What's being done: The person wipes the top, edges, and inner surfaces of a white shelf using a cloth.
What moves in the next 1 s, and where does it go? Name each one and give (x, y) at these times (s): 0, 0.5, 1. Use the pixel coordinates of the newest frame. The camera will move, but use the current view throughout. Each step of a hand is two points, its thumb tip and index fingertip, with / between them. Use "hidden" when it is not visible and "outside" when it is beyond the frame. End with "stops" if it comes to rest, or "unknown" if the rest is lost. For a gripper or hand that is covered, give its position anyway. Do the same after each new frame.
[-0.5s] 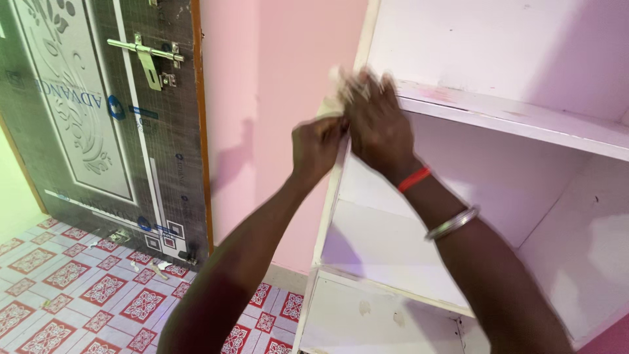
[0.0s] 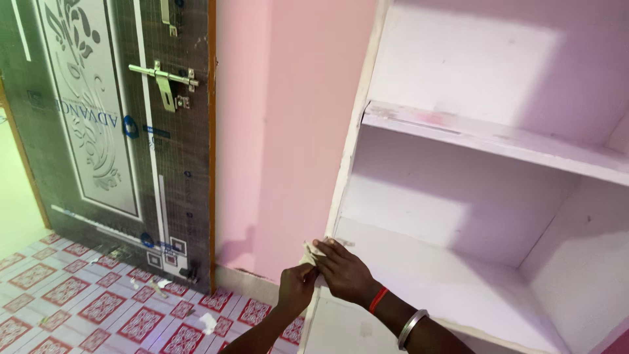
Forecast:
small off-white cloth: (311, 256) (340, 120) (371, 54)
left hand: (317, 267)/(315, 273) (350, 136)/(351, 139) (372, 77)/(374, 78)
right hand: (322, 268)/(315, 255) (356, 133)/(347, 116) (379, 79)/(376, 59)

